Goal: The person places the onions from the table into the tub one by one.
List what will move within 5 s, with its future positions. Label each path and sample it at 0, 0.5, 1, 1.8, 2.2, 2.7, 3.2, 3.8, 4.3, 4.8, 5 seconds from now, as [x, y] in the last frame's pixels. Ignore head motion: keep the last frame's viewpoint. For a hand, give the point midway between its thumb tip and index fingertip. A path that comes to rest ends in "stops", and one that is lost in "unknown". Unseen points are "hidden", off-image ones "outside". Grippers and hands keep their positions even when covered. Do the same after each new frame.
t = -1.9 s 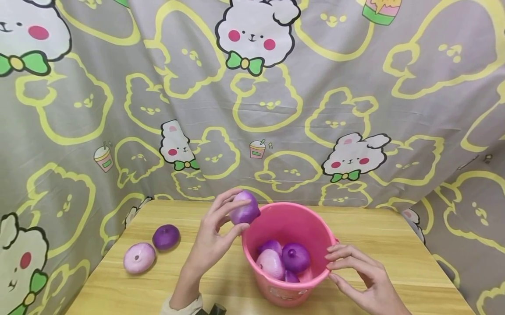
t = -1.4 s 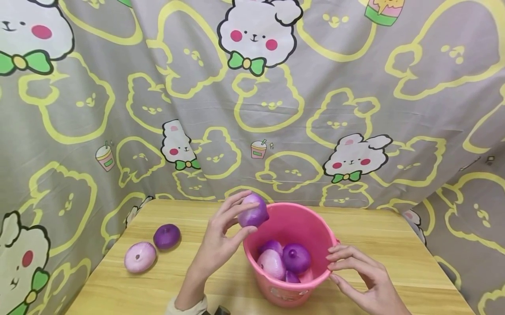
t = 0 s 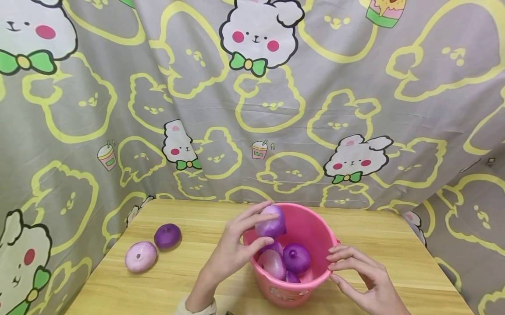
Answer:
light purple onion: [271, 222] [277, 227] [283, 232] [290, 240] [293, 246] [303, 265] stops
left hand: [276, 230] [284, 236] [291, 243] [299, 252] [301, 258] [304, 265] [300, 261] [284, 243] [267, 229] [248, 216] [243, 213]

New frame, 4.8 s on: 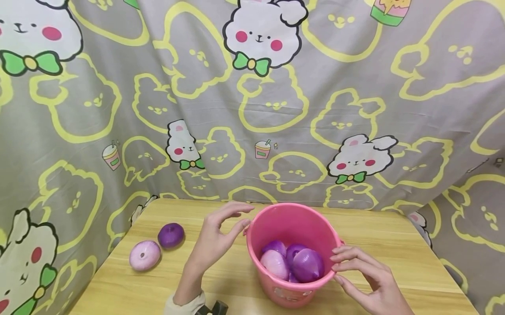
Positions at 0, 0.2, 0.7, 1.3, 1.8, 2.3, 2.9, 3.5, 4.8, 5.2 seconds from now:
left hand: [252, 216] [246, 213] [236, 209] [222, 205] [214, 205] [206, 206] [196, 207] [186, 212] [183, 225] [183, 227]

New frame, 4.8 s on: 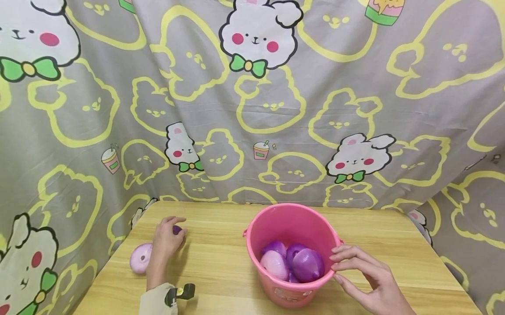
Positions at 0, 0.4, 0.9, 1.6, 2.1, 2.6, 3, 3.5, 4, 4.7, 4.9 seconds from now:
dark purple onion: [173, 235] [173, 235] [174, 236] [176, 234] [178, 232] [178, 229] [177, 223] [176, 218] [174, 217] stops
left hand: [183, 227] [183, 229] [182, 233] [184, 233] [186, 230] [185, 224] [184, 218] [183, 215] [182, 213] stops

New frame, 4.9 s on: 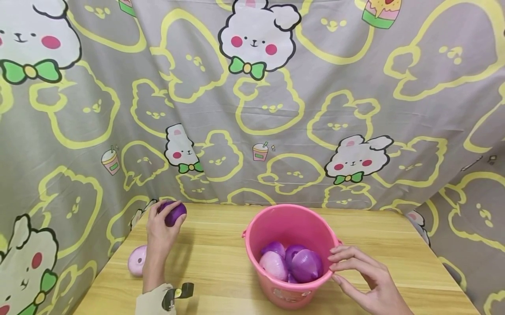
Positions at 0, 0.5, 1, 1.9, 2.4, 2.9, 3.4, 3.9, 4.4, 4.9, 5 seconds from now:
dark purple onion: [172, 214] [170, 211] [170, 209] [169, 204] [168, 202] [170, 200] [171, 199] [174, 198] [178, 197] [184, 197] [186, 197]
left hand: [181, 211] [178, 207] [178, 206] [177, 202] [177, 200] [178, 198] [180, 197] [183, 197] [187, 197] [193, 198] [196, 198]

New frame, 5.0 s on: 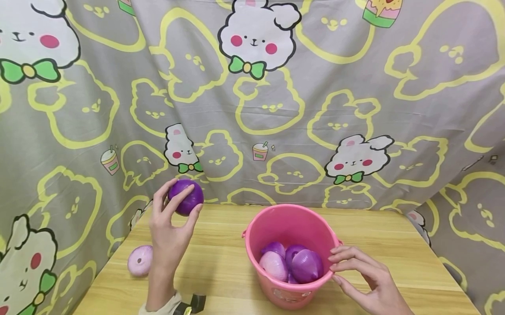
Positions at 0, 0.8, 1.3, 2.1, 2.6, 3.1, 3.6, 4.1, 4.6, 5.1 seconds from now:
dark purple onion: [185, 197] [195, 198] [201, 198] [213, 201] [222, 202] [231, 204] [238, 207] [242, 208] [251, 212] [258, 216]
left hand: [196, 198] [206, 200] [211, 201] [224, 204] [233, 208] [241, 210] [248, 214] [253, 216] [261, 221] [270, 226]

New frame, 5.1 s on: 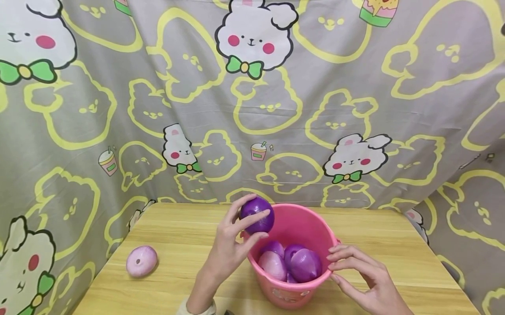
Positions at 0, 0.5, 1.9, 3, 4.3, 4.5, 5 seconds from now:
dark purple onion: [256, 216] [264, 222] [292, 238] stops
left hand: [268, 225] [274, 229] [273, 231] [247, 229] [210, 233] [207, 235] [198, 236]

